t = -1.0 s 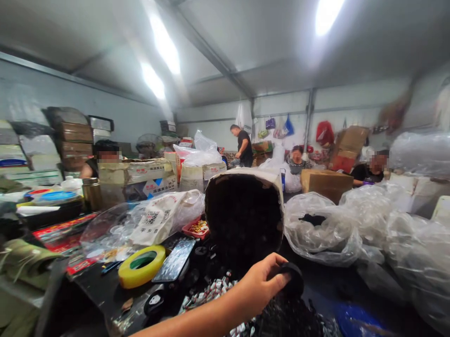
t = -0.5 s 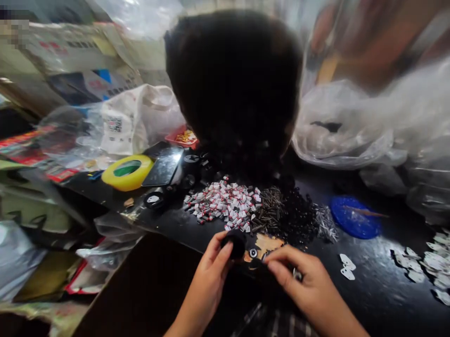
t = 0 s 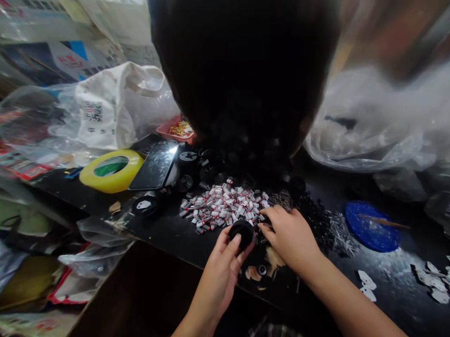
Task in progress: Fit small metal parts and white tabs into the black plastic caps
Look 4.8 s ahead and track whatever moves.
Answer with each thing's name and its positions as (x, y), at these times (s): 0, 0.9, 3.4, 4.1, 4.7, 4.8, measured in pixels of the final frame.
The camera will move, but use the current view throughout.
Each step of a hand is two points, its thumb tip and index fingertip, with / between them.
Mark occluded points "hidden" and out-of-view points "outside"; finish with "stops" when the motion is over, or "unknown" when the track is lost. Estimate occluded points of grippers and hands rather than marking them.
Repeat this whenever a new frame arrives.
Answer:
round black plastic cap: (241, 235) (246, 239) hidden (324, 267) (318, 300) (316, 302)
small black-handled metal tool: hidden hidden (436, 259) (391, 284) (371, 310) (366, 310)
white insert with red tip: hidden hidden (396, 235) (346, 264) (335, 300) hidden
right hand: (266, 220)/(263, 213) (266, 225)/(259, 219) (403, 237)/(401, 242) (354, 265)/(354, 270) (337, 308)/(337, 315) (333, 301)/(333, 309)

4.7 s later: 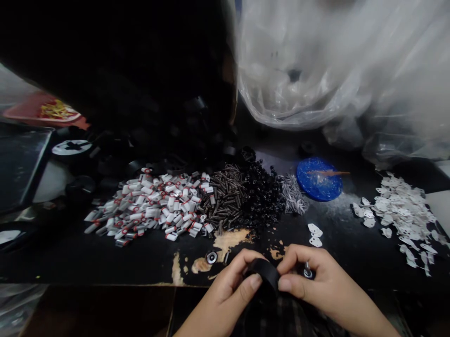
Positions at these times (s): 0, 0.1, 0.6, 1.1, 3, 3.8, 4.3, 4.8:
round black plastic cap: (263, 276) (262, 278) (247, 229) (255, 240) hidden hidden (255, 249) (255, 256)
small black-handled metal tool: (308, 271) (304, 272) (288, 236) (300, 251) hidden hidden (300, 264) (310, 275)
left hand: (259, 274)/(267, 271) (257, 272)/(264, 266) (244, 227)/(248, 220) (252, 236)/(256, 229) unknown
right hand: (275, 284)/(280, 285) (273, 277)/(276, 280) (279, 231)/(278, 232) (278, 241)/(275, 235) unknown

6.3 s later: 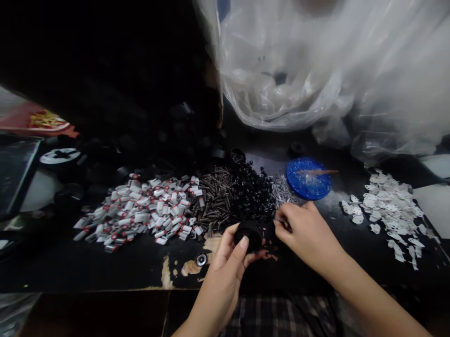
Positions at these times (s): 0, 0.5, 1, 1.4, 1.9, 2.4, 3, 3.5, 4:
round black plastic cap: (248, 236) (252, 235) (266, 238) (264, 235) (264, 233) (265, 234) (267, 241) hidden hidden
small black-handled metal tool: (286, 225) (294, 248) (288, 258) (341, 239) (320, 236) (297, 267) (295, 271) (308, 260) hidden
flat white tab with holes: (306, 240) (306, 240) (306, 240) (306, 240) (302, 230) (274, 244) (270, 247) hidden hidden
small silver metal pin: hidden (270, 239) (265, 240) (263, 233) (263, 231) (262, 232) hidden hidden hidden
left hand: (248, 233)/(250, 225) (251, 237)/(249, 224) (266, 249)/(265, 235) (258, 241)/(261, 229) (255, 237)/(259, 227) (256, 240)/(257, 229) (267, 251)/(263, 242) unknown
right hand: (279, 220)/(279, 225) (277, 238)/(274, 244) (275, 242)/(271, 250) (314, 233)/(306, 230) (299, 232)/(298, 232) (280, 251)/(274, 255) (279, 254)/(272, 258) (292, 254)/(288, 242) (306, 213)/(295, 200)

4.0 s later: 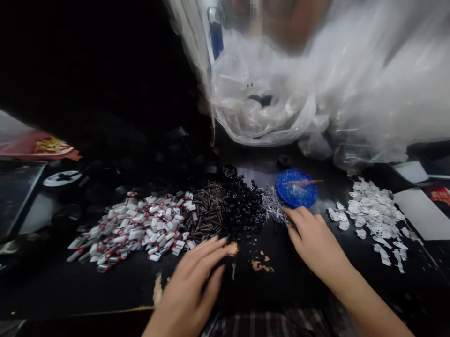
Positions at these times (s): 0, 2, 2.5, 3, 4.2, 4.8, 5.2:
round black plastic cap: hidden hidden hidden hidden (161, 240) (166, 238) (169, 227)
small black-handled metal tool: hidden hidden hidden hidden (205, 215) (217, 204) (220, 223)

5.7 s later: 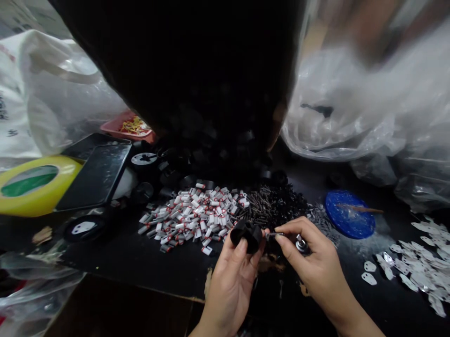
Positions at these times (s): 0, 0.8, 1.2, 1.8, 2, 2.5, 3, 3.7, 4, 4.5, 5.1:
round black plastic cap: (247, 236) (269, 254) (273, 253) (279, 252) (303, 258) (296, 258) (305, 279) (285, 268) (286, 260) (288, 270) (292, 278)
small black-handled metal tool: (302, 244) (369, 249) (388, 229) (400, 246) (390, 252) (358, 271) (359, 293) (316, 270) (335, 278) (332, 284) (331, 293)
white insert with red tip: hidden (336, 232) (366, 218) (363, 226) (335, 247) (319, 261) (314, 277) hidden hidden hidden hidden
small metal spring: (275, 234) hidden hidden hidden hidden (331, 264) (327, 281) hidden hidden hidden hidden
left hand: (244, 235)/(247, 223) (267, 250)/(261, 234) unknown
right hand: (279, 236)/(277, 235) (344, 236)/(344, 237) (373, 223)/(375, 226) (371, 228)/(370, 234) (345, 245)/(342, 249) (327, 258)/(327, 263) (326, 292)/(321, 276) (307, 259)/(306, 263) (310, 267)/(306, 264) (311, 272)/(309, 266) (311, 279)/(308, 281)

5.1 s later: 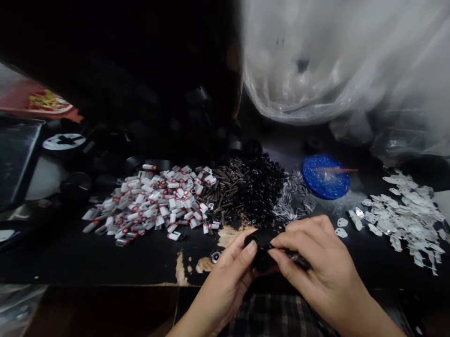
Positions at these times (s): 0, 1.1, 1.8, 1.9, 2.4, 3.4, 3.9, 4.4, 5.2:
round black plastic cap: (262, 249) (252, 248) (257, 233) (259, 234) (268, 238) (245, 239) outside outside (256, 253)
small black-handled metal tool: (297, 258) (294, 260) (308, 227) (307, 228) (304, 249) (292, 245) (295, 253) (299, 261) (298, 273)
small silver metal pin: hidden hidden (296, 220) (294, 224) (287, 244) hidden hidden hidden hidden
left hand: (255, 242)/(263, 232) (248, 241)/(256, 233) (255, 231)/(255, 219) (255, 234)/(254, 221) (264, 233)/(266, 223) (240, 234)/(244, 222) outside outside (256, 252)/(265, 241)
right hand: (278, 248)/(274, 251) (275, 259)/(271, 258) (305, 223)/(303, 227) (303, 224)/(302, 228) (295, 242)/(290, 246) (272, 252)/(264, 242) unknown

